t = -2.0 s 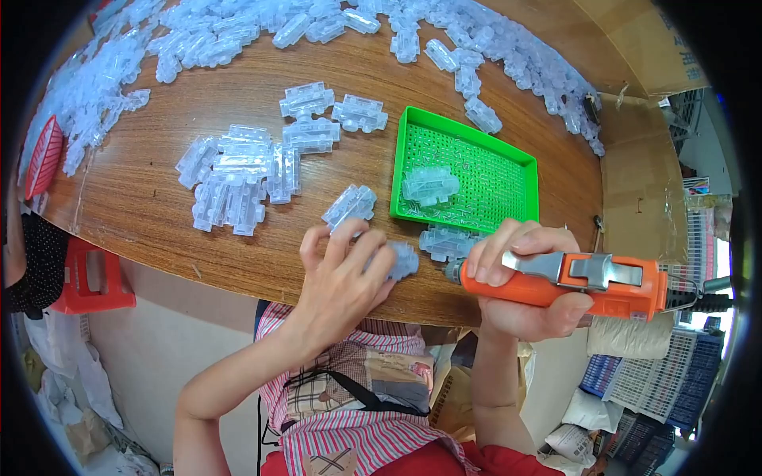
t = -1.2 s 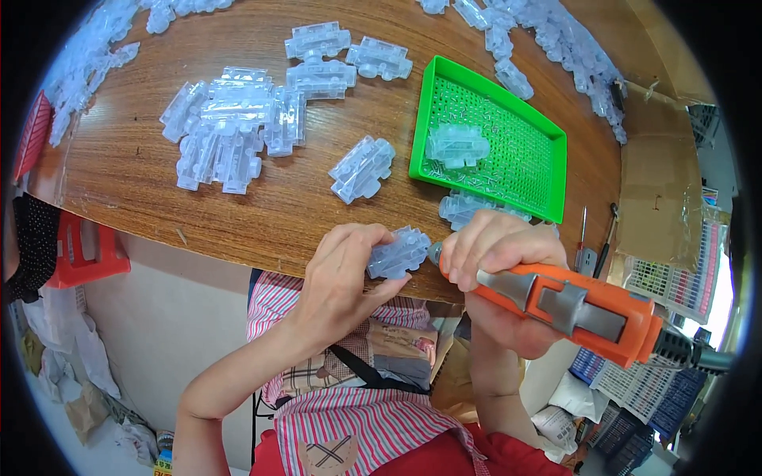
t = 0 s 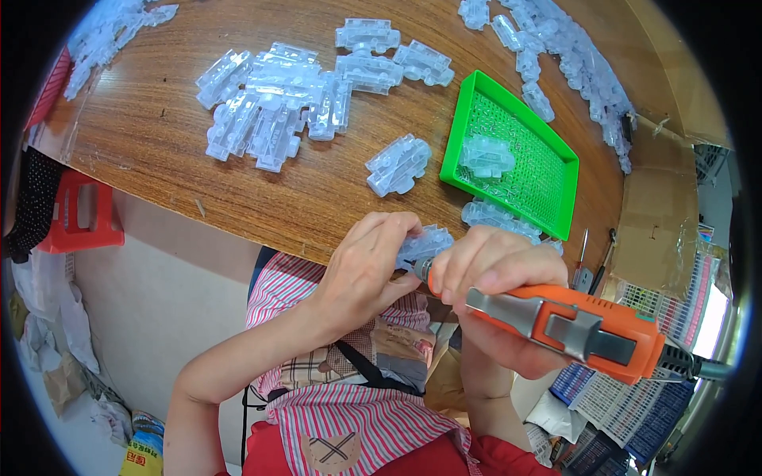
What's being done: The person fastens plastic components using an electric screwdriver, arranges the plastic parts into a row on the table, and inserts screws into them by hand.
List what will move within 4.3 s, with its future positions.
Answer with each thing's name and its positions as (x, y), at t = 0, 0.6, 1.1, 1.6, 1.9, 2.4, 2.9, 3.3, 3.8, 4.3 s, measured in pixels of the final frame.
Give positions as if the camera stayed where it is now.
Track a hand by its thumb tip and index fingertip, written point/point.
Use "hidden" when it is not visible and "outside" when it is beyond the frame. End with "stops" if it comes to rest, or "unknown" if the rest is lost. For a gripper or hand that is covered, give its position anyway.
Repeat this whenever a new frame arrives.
orange electric screwdriver: (554, 319) (633, 310) (638, 293) (601, 302) (594, 302) (610, 331) (573, 336) (586, 324) (556, 340) (648, 286)
clear plastic part: (424, 246) (432, 215) (424, 193) stops
clear plastic part: (483, 215) (483, 215) (496, 228) (464, 259) (461, 258) (468, 260) (468, 259) (464, 260) (458, 251) (446, 214)
left hand: (408, 277)/(414, 226) (417, 244)/(420, 206) (463, 246)/(482, 215) (441, 280)/(452, 240) (438, 278)/(445, 243) (448, 280)/(456, 243) (440, 279)/(455, 242) (439, 278)/(450, 239) (441, 278)/(453, 238) (477, 263)/(504, 228)
right hand: (550, 401)/(488, 293) (651, 385)/(625, 259) (654, 327)/(618, 240) (609, 361)/(573, 266) (589, 307)/(555, 265) (610, 395)/(585, 307) (542, 389)/(527, 305) (549, 339)/(536, 302) (497, 356)/(492, 298) (659, 300)/(628, 238)

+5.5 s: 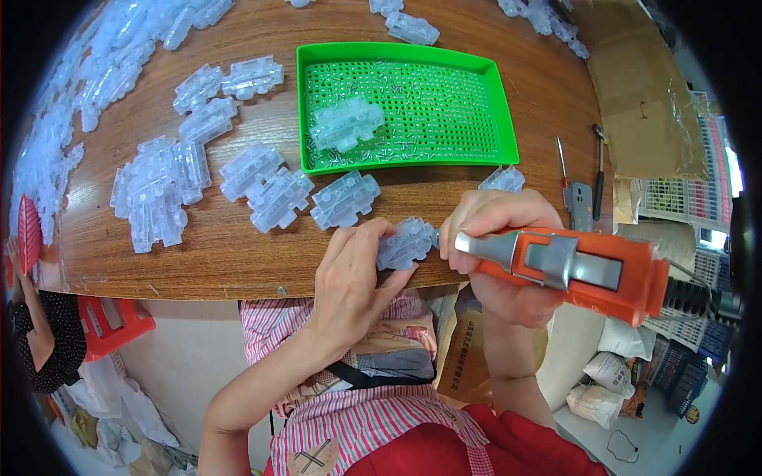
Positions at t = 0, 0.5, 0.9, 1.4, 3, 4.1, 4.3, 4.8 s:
orange electric screwdriver: (557, 264) (505, 310) (512, 350) (400, 369) (531, 309) (375, 387) (351, 395) (320, 396)
clear plastic part: (406, 243) (410, 241) (410, 245) (404, 236) (395, 195) stops
clear plastic part: (502, 182) (502, 182) (502, 182) (502, 182) (365, 267) (358, 266) stops
left hand: (406, 268)/(390, 229) (401, 267)/(394, 223) (403, 270)/(396, 229) (402, 266)/(393, 226) (374, 287)/(348, 243) (371, 283)/(355, 244) stops
right hand: (552, 320)/(468, 217) (516, 346)/(473, 264) (530, 419)/(466, 280) (461, 418)/(408, 289) (583, 340)/(448, 235) (482, 414)/(399, 293) (451, 432)/(396, 320) (485, 449)/(369, 319)

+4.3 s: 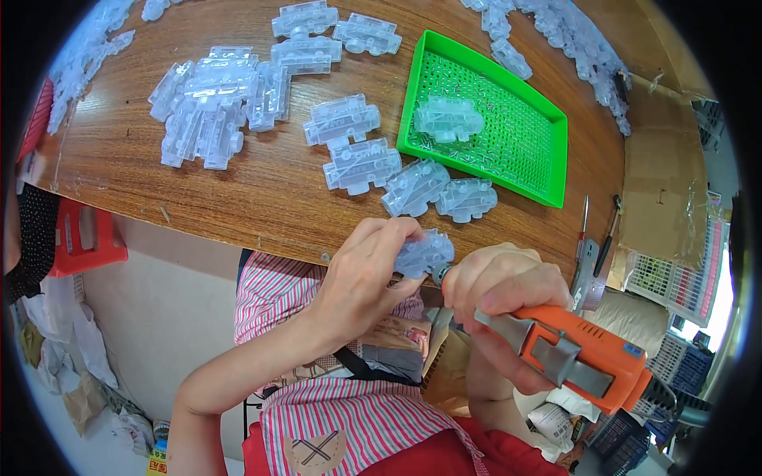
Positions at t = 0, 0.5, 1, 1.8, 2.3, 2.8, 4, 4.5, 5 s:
orange electric screwdriver: (554, 345) (546, 344) (522, 387) outside stops
clear plastic part: (362, 165) (362, 165) (362, 165) (355, 179) (349, 191) (331, 189) hidden hidden hidden
clear plastic part: (342, 121) (342, 121) (342, 121) (351, 123) (339, 148) (338, 156) hidden hidden hidden
clear plastic part: (416, 187) (416, 187) (416, 187) (416, 187) (424, 209) (520, 305) hidden hidden hidden
clear plastic part: (467, 199) (467, 199) (467, 199) (467, 199) (462, 206) (526, 304) hidden hidden hidden
clear plastic part: (424, 253) (419, 252) (405, 258) (402, 205) (394, 235) (364, 239) hidden hidden hidden
clear plastic part: (448, 119) (448, 119) (448, 119) (448, 119) (448, 119) (448, 119) (448, 119) (505, 145) hidden
left hand: (409, 276)/(415, 233) (409, 276)/(417, 235) (416, 276)/(415, 232) (354, 208)/(378, 149) (337, 226)/(382, 182) (322, 212)/(354, 176) unknown
right hand: (513, 414)/(487, 308) (555, 420)/(484, 300) (481, 407)/(434, 282) (466, 214)/(490, 172) (390, 231)/(435, 183) (520, 308)/(521, 295) (484, 146)/(484, 100) (488, 169)/(526, 139) (492, 355)/(508, 334)

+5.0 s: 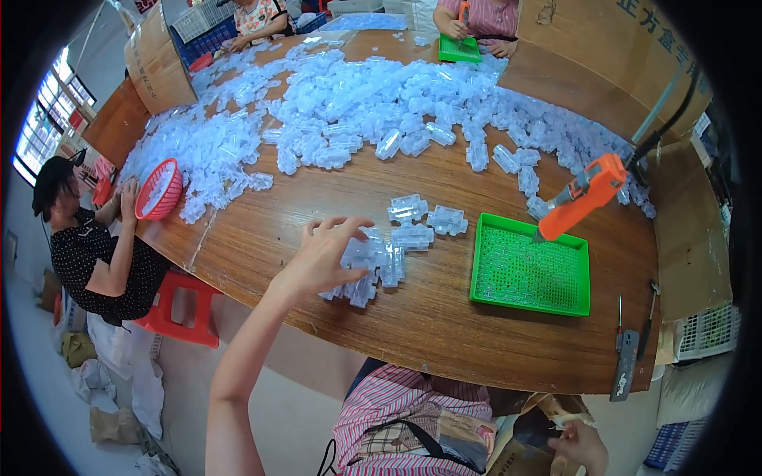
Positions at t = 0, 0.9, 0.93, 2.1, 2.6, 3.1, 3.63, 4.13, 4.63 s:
clear plastic part: (392, 264) (396, 270) (398, 271) (520, 332) stops
clear plastic part: (412, 237) (412, 237) (412, 237) (426, 240) (506, 324) (547, 336) stops
clear plastic part: (448, 220) (448, 220) (448, 220) (448, 220) (448, 220) (448, 220) (448, 220) (458, 241) (588, 340)
left hand: (361, 271)/(366, 223) (396, 287)/(389, 247) (398, 291)/(392, 251) (420, 250)/(411, 237) (461, 312)/(454, 293) (394, 263)/(393, 259) (400, 273)/(400, 262) (402, 274)/(408, 262) (498, 262)/(508, 243)
right hand: (548, 446)/(564, 428) (500, 332)/(507, 326) (499, 332)/(508, 325) (525, 333)/(536, 322) (518, 323)/(514, 303) (556, 332)/(559, 328) (485, 272)/(491, 252) (462, 263)/(471, 234) (582, 351)/(594, 326)

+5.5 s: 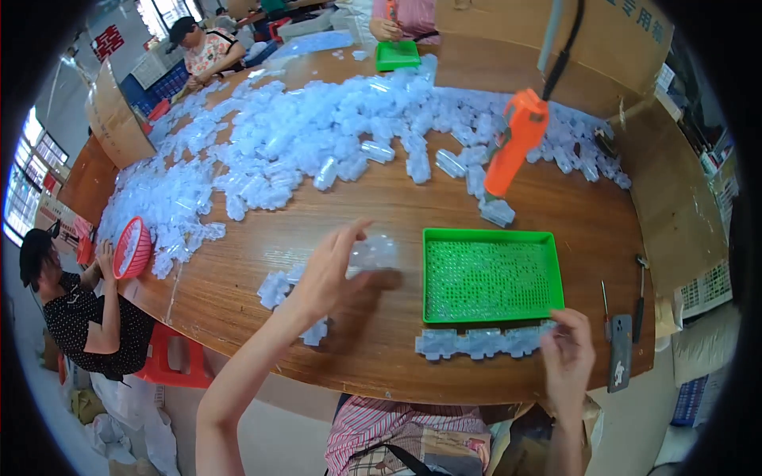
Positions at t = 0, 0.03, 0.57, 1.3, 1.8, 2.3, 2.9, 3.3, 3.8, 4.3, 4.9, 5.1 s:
green perforated tray: (492, 275) (492, 275) (492, 275) (492, 275) (492, 275) (492, 275) (492, 275) (492, 275) (492, 275) (492, 275) (483, 271) (465, 248)
clear plastic part: (373, 252) (389, 260) (601, 323) (583, 323) stops
clear plastic part: (299, 273) (299, 273) (303, 272) (308, 272) (384, 338) (392, 338) stops
clear plastic part: (310, 318) (310, 318) (310, 318) (310, 318) (310, 318) (310, 318) (331, 335) (333, 341) (353, 344) (350, 342) stops
left hand: (371, 272)/(372, 221) (380, 280)/(384, 226) (350, 294)/(353, 244) (309, 285)/(311, 246) (382, 353)/(388, 305) (376, 354)/(366, 301) (319, 350)/(342, 314) (329, 357)/(340, 310) (343, 362)/(365, 323) (380, 326)/(393, 295) (415, 261)/(407, 261) (394, 241)/(390, 227)
right hand: (541, 339)/(550, 314) (531, 340)/(540, 314) (604, 317)/(607, 312) (598, 311)/(606, 294) (611, 391)/(610, 336) unknown

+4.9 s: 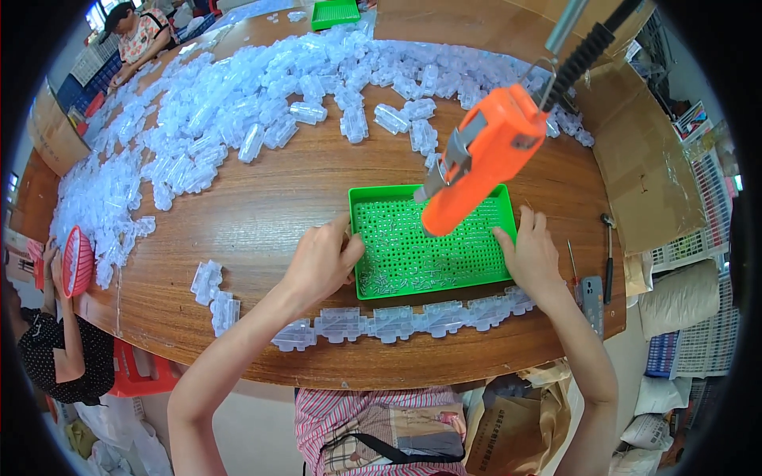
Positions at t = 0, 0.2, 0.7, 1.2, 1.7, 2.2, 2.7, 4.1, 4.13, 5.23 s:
green perforated tray: (433, 239) (412, 214) (391, 181) (393, 209) (390, 202) (396, 204) (386, 202) stops
bunch of small metal screws: hidden hidden hidden hidden hidden (352, 242) (344, 251) (388, 377) (388, 377) (395, 376)
left hand: (354, 235)/(347, 235) (329, 215)/(324, 199) (312, 194)/(300, 163) (308, 211)/(303, 209) (308, 207)/(307, 203) (307, 209)/(303, 194) (303, 220)/(349, 209) (378, 347)/(401, 336) (377, 346)/(400, 335) (371, 336)/(418, 329)
right hand: (501, 227)/(514, 217) (483, 210)/(492, 207) (488, 187)/(500, 172) (350, 252)/(329, 239) (348, 254)/(328, 257) (349, 249)/(341, 244) (342, 259)/(336, 251) (428, 326)/(421, 317) (427, 326)/(420, 317) (413, 359)/(411, 354)

